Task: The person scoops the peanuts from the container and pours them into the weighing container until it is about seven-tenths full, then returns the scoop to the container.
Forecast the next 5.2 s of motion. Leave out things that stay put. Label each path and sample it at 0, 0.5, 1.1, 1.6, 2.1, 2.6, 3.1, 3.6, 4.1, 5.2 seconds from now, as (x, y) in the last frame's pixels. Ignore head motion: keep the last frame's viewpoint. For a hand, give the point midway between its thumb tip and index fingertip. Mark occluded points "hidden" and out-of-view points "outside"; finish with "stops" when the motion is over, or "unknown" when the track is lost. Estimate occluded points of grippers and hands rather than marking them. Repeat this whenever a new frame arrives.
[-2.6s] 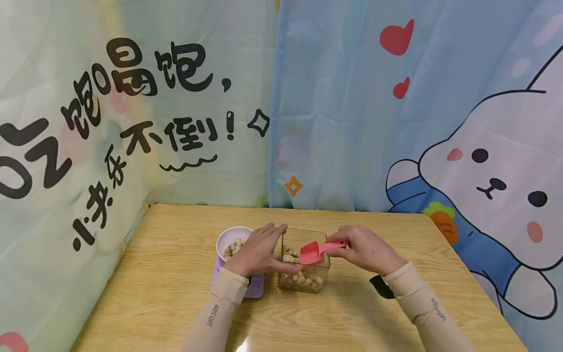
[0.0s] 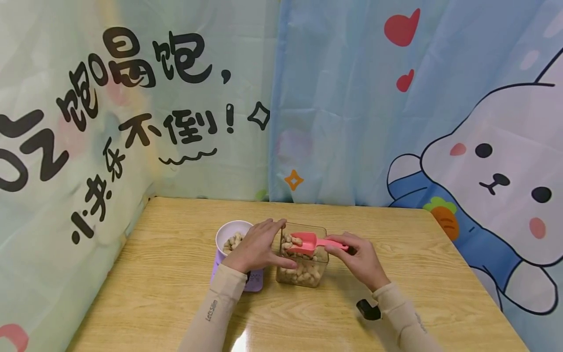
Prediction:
pink plastic scoop: (312, 243) (321, 244) (322, 243) (323, 243) (324, 243) (314, 224) (283, 216) (268, 233) (264, 233) (315, 232)
scoopful of peanuts: (295, 241) (301, 239) (302, 239) (302, 239) (302, 239) (292, 221) (261, 215) (253, 238) hidden hidden
left hand: (309, 236) (309, 236) (295, 229) (260, 228) (259, 233) stops
right hand: (342, 239) (352, 242) (352, 243) (351, 243) (353, 242) (344, 224) (315, 216) (297, 227) (292, 228) (341, 228)

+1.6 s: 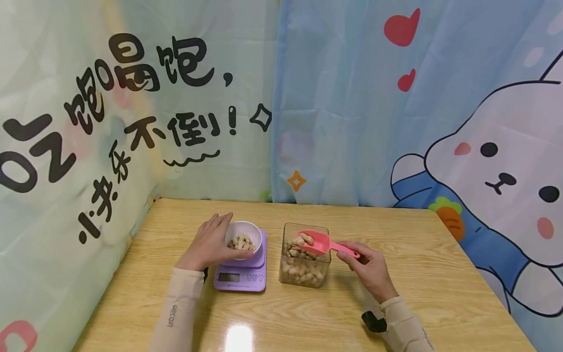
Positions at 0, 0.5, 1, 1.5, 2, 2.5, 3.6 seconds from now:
pink plastic scoop: (325, 243) (327, 243) (317, 225) (285, 217) (271, 234) (266, 234) (317, 232)
scoopful of peanuts: (304, 240) (305, 240) (295, 222) (264, 216) (256, 238) hidden hidden
right hand: (354, 244) (355, 242) (347, 225) (317, 217) (299, 227) (294, 228) (343, 229)

